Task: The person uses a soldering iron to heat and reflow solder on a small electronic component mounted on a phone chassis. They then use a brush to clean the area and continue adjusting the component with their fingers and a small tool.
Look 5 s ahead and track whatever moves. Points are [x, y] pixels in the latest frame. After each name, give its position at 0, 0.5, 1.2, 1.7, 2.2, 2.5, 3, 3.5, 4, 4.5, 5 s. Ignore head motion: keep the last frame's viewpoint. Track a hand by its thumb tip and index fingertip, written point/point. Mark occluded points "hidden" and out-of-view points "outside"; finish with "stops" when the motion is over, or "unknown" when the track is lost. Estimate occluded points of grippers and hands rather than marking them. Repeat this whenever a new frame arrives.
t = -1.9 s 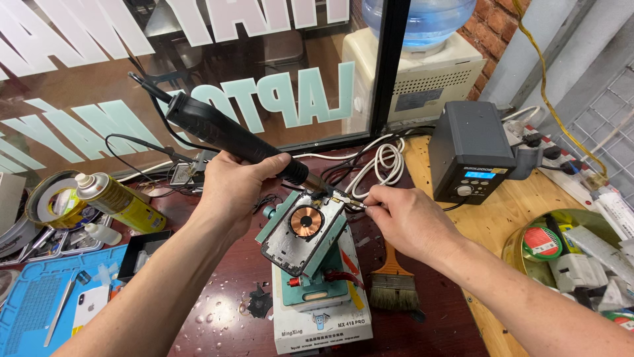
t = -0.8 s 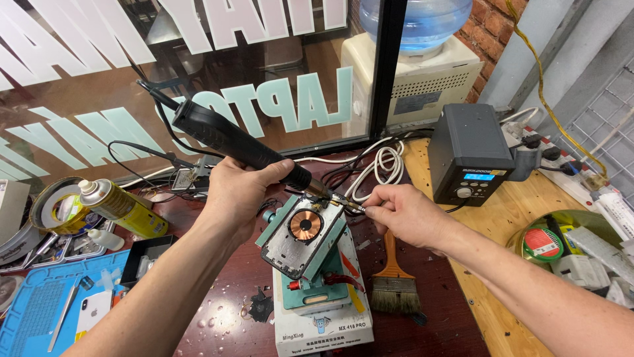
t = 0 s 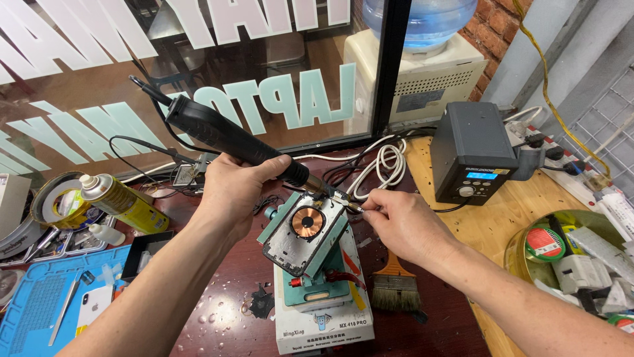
black hot air gun: [233, 141] [235, 142] [168, 137] [220, 149] [229, 144] [207, 139] [236, 134] [239, 136] [238, 139] [229, 143] [232, 142]
left hand: [284, 161]/[275, 158] [285, 163]/[275, 160] [219, 142]/[215, 142] [269, 164]/[264, 165] [282, 163]/[271, 161] [264, 153]/[261, 157] [287, 155]/[277, 152] [289, 159]/[278, 157] [288, 161]/[277, 158] [280, 162]/[268, 159] [282, 163]/[271, 159]
right hand: [367, 214]/[367, 216] [365, 211]/[365, 216] [368, 210]/[373, 209] [366, 210]/[368, 208] [361, 208]/[359, 215] [368, 204]/[370, 203] [366, 197]/[364, 195] [360, 196]/[360, 197] [361, 197]/[362, 200] [368, 202]/[370, 201] [362, 204]/[366, 205]

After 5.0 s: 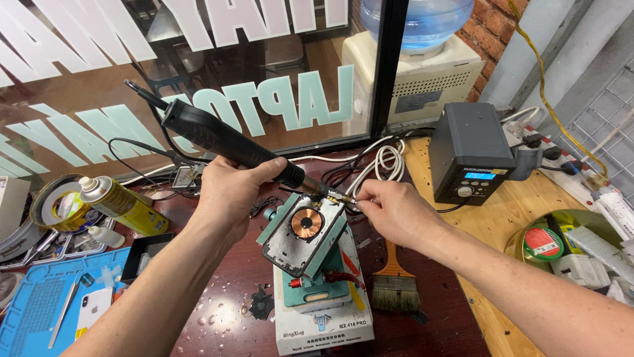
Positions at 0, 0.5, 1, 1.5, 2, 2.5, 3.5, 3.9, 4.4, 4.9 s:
black hot air gun: [230, 144] [193, 148] [192, 147] [212, 147] [268, 134] [278, 125] [284, 125] stops
thin metal blade tool: [351, 201] [344, 208] [367, 195] [381, 193] [377, 216] [378, 214] [371, 211] [377, 217] [376, 224] [374, 216]
left hand: [280, 164]/[269, 161] [247, 168]/[240, 168] [245, 151]/[242, 155] [261, 155]/[260, 158] [310, 154]/[304, 160] [321, 143]/[314, 142] [326, 147]/[319, 143] [323, 149]/[318, 146] [327, 152]/[317, 151] [327, 149]/[318, 145]
right hand: [361, 205]/[364, 206] [351, 208]/[351, 206] [375, 203]/[373, 200] [386, 199]/[383, 192] [377, 228]/[380, 221] [380, 224]/[386, 216] [368, 225]/[377, 216] [377, 225]/[381, 219] [377, 234]/[384, 229] [372, 229]/[383, 223]

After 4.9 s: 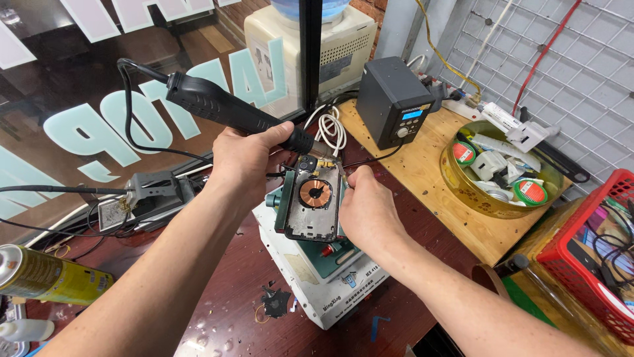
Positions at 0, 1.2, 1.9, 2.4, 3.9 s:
right hand: [348, 189]/[353, 182] [354, 187]/[352, 181] [360, 180]/[357, 180] [353, 182]/[352, 180] [345, 173]/[343, 176]

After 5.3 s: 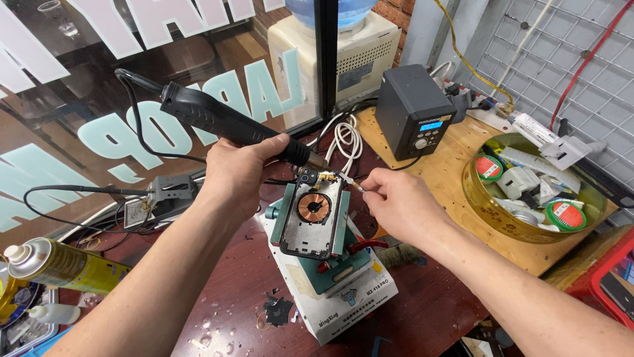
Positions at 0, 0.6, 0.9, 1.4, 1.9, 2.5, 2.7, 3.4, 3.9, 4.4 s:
black hot air gun: [232, 125] [234, 123] [234, 124] [231, 124] [231, 127] [198, 130] [197, 133] [200, 131] [169, 161] [176, 163]
thin metal blade tool: [357, 186] [353, 185] [355, 185] [357, 187] [361, 186] [358, 184] [359, 182] [364, 177] [335, 178] [334, 178]
left hand: [282, 137]/[270, 136] [284, 135]/[272, 132] [284, 137]/[273, 135] [282, 135]/[273, 134] [284, 139]/[271, 137] [254, 136]/[248, 136] [252, 139]/[244, 138] [254, 134]/[244, 133] [231, 157]/[227, 161] [234, 157]/[221, 163]
right hand: [368, 197]/[366, 194] [364, 190]/[362, 191] [364, 192]/[365, 190] [368, 195]/[375, 199] [373, 191]/[377, 191] [369, 191]/[370, 185] [372, 188]/[372, 183] [371, 188]/[370, 179] [347, 180]/[345, 178] [348, 176]/[342, 176]

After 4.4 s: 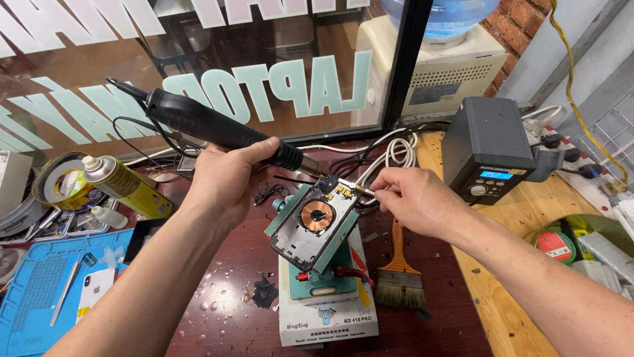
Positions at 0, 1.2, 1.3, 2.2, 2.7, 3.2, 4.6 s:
black hot air gun: [222, 131] [257, 132] [257, 134] [257, 131] [253, 131] [227, 144] [454, 167]
thin metal blade tool: [367, 191] [382, 206] [383, 205] [376, 202] [376, 200] [369, 213] [479, 161]
left hand: [273, 141]/[261, 143] [303, 152]/[289, 151] [304, 153]/[290, 153] [303, 152]/[291, 152] [300, 150]/[288, 151] [272, 159]/[265, 158] [458, 138]/[446, 164]
right hand: [381, 195]/[376, 193] [393, 213]/[388, 208] [394, 211]/[391, 207] [390, 209]/[382, 204] [385, 204]/[383, 199] [381, 216]/[381, 219] [449, 181]/[451, 137]

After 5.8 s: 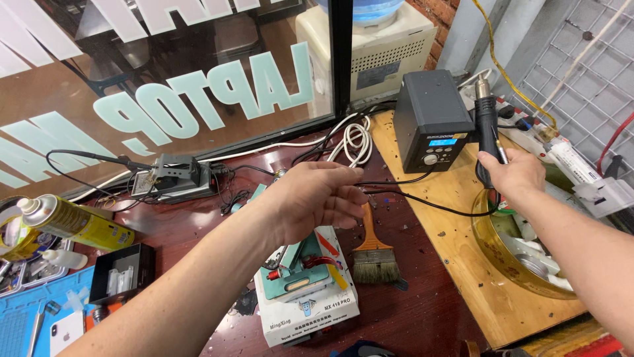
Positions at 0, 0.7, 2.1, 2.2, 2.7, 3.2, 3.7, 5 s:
thin metal blade tool: [502, 153] [471, 141] [251, 191] [260, 188] [271, 189] [267, 190] [269, 187] [289, 171]
orange-handled paintbrush: [372, 246] [372, 246] [429, 213] [443, 219] [371, 170] [331, 168] [365, 119] [362, 127]
left hand: [358, 172]/[357, 179] [364, 180]/[364, 189] [259, 192]/[262, 205] [267, 192]/[272, 205] [289, 202]/[289, 198] [286, 209]/[276, 206] [284, 210]/[277, 200] [298, 194]/[290, 190]
right hand: [478, 153]/[491, 158] [467, 142]/[466, 149] [411, 202]/[417, 208] [417, 209]/[423, 217] [367, 151]/[374, 150] [323, 153]/[334, 143] [362, 107]/[375, 101] [353, 112]/[366, 106]

